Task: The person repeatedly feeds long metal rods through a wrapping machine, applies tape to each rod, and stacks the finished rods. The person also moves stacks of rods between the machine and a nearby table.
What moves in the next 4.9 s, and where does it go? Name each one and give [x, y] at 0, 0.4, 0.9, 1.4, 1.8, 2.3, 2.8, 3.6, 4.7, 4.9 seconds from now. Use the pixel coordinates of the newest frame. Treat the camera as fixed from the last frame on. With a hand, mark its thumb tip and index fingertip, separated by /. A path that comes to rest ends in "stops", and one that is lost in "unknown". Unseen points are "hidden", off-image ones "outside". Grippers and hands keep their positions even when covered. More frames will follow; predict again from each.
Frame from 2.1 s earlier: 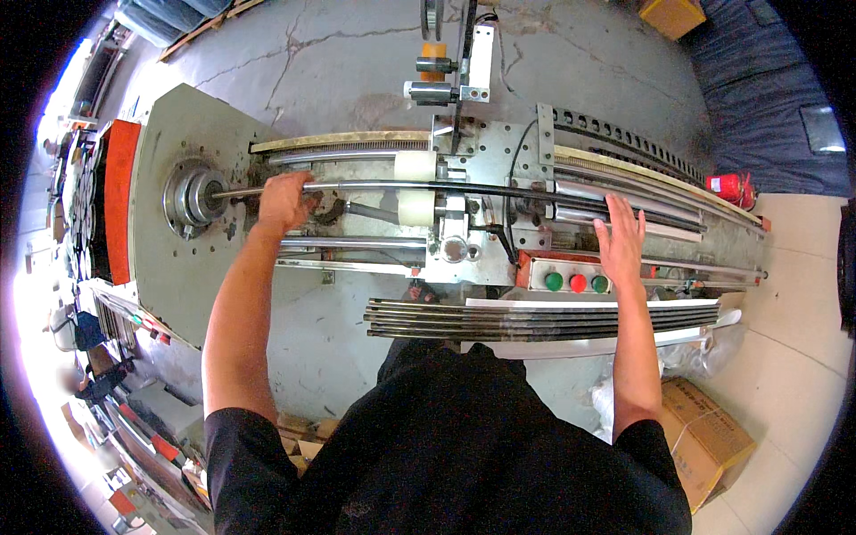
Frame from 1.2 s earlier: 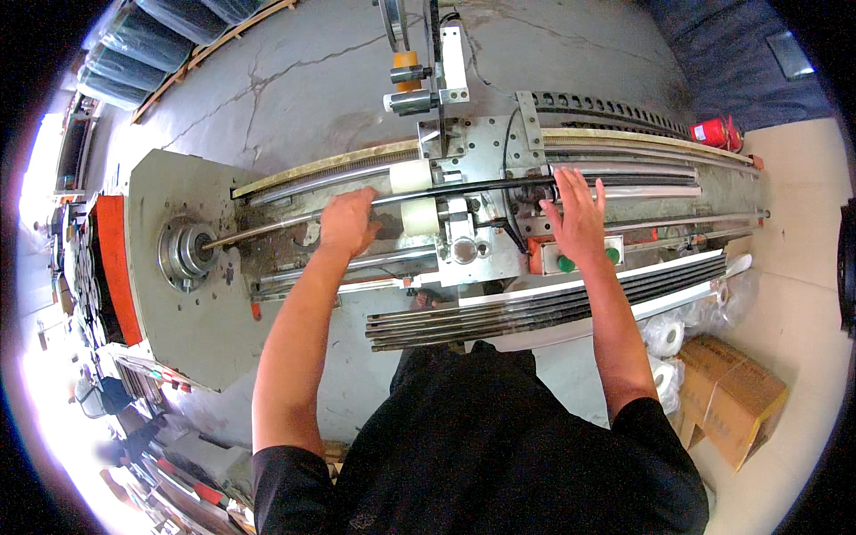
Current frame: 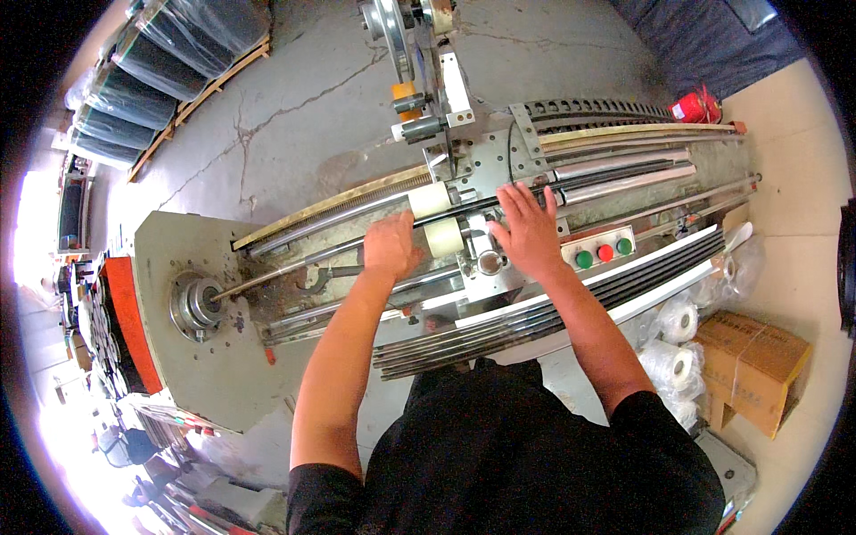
long dark metal rod: [452, 211] [438, 217] [432, 218] [428, 219] [409, 225] [412, 220] [436, 216] [436, 217] [408, 226] [401, 227]
left hand: [417, 250]/[409, 223] [347, 265]/[337, 248] [312, 278]/[303, 258] [424, 256]/[412, 217] [350, 265]/[338, 242] [286, 283]/[273, 270] [403, 251]/[388, 229] [286, 286]/[276, 273] [339, 267]/[329, 254] [287, 281]/[277, 268]
right hand: [491, 225]/[502, 191] [471, 232]/[485, 198] [470, 232]/[484, 198] [475, 230]/[486, 199] [486, 224]/[494, 195] [483, 223]/[491, 193] [469, 236]/[472, 199] [476, 232]/[487, 198] [484, 231]/[491, 197] [484, 230]/[493, 197]

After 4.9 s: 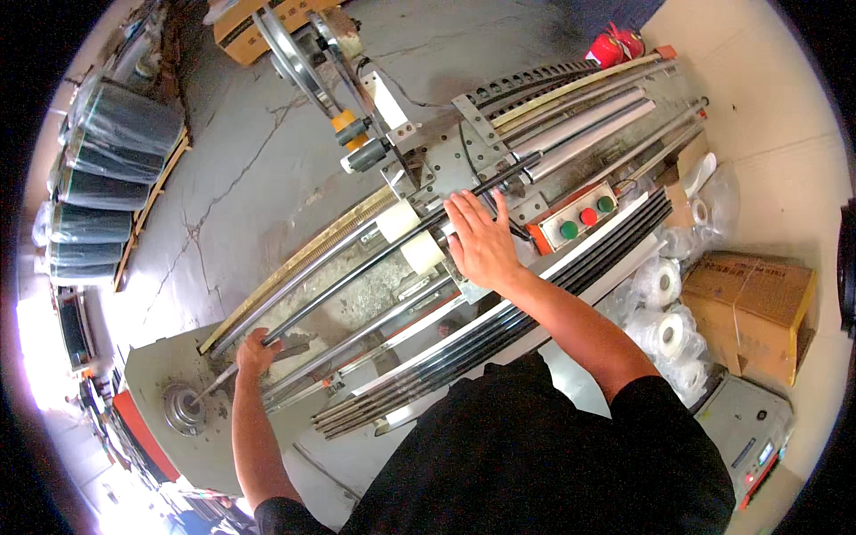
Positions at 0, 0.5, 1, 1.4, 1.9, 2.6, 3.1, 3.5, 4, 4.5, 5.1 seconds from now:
long dark metal rod: [377, 258] [360, 272] [323, 297] [350, 279] [337, 287] [342, 278] [332, 289] [337, 291] [334, 295] [322, 301] [312, 300]
small strip of white tape: [396, 177] [396, 177] [396, 177] [396, 177] [396, 177] [396, 177] [396, 177] [406, 173] [407, 175] [404, 176] [457, 228]
left hand: [285, 340]/[273, 330] [361, 297]/[345, 275] [392, 271]/[379, 258] [292, 338]/[281, 333] [394, 280]/[376, 255] [307, 323]/[293, 313] [416, 265]/[395, 236] [319, 314]/[307, 306] [349, 297]/[332, 282] [426, 262]/[407, 237] [426, 259]/[405, 230]
right hand: [456, 237]/[455, 202] [461, 233]/[458, 199] [471, 227]/[465, 195] [471, 228]/[467, 195] [472, 226]/[468, 194] [462, 231]/[459, 198] [467, 230]/[463, 197] [414, 176]/[423, 172] [400, 191]/[414, 185] [401, 168]/[415, 176] [465, 223]/[461, 233]

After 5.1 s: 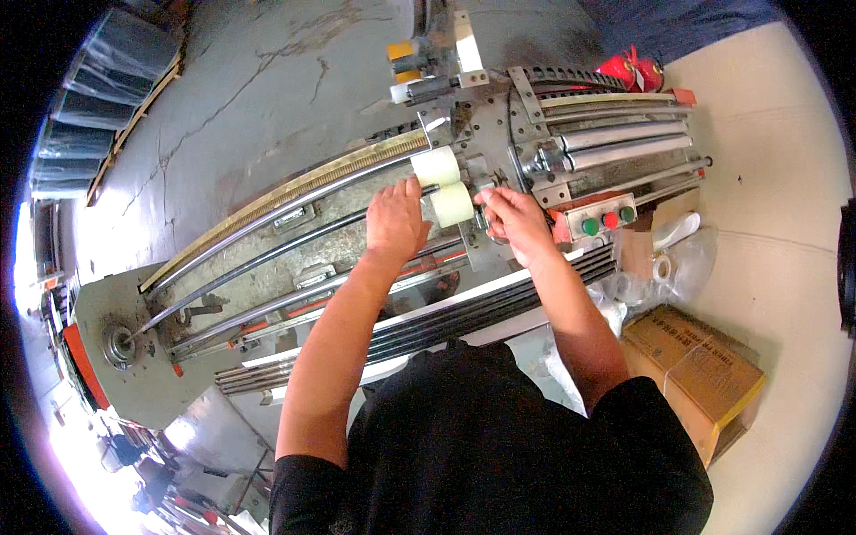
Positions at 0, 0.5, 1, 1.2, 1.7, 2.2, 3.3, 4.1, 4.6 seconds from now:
long dark metal rod: [288, 245] [289, 242] [271, 251] [271, 252] [271, 254] [267, 255] [280, 258] [286, 257] [294, 251]
small strip of white tape: [480, 198] [512, 230] [500, 218] [507, 226] [493, 249] [437, 202] [455, 212] [446, 183] [458, 235]
left hand: [427, 224]/[412, 186] [419, 222]/[405, 182] [416, 212]/[386, 154] [419, 201]/[391, 149] [428, 185]/[399, 153] [435, 183]/[427, 179] [435, 195]/[422, 194] [435, 201]/[421, 187] [440, 192]/[432, 198]
right hand: [484, 195]/[475, 205] [519, 255]/[516, 240] [512, 233]/[498, 217] [511, 237]/[508, 221] [485, 260]/[503, 246] [436, 210]/[453, 199] [484, 198]/[470, 211] [461, 170]/[446, 166] [447, 225]/[443, 241]

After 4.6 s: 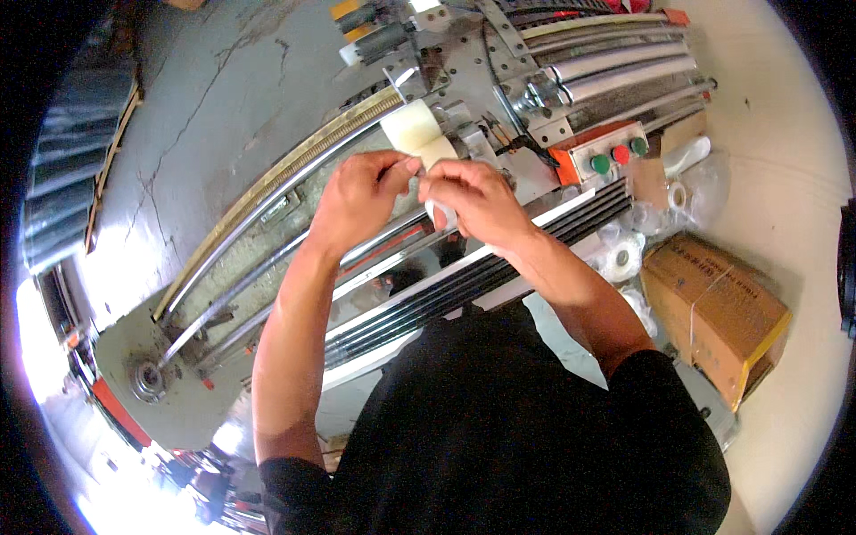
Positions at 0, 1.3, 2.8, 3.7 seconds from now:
long dark metal rod: [274, 258] [267, 276] [415, 305] [372, 327]
left hand: [413, 161]/[408, 166] [409, 192]/[399, 176] [413, 300]/[426, 297] [313, 355]/[319, 354]
right hand: [426, 199]/[426, 216] [343, 242]/[331, 216] [630, 189]/[622, 195] [486, 271]/[484, 262]

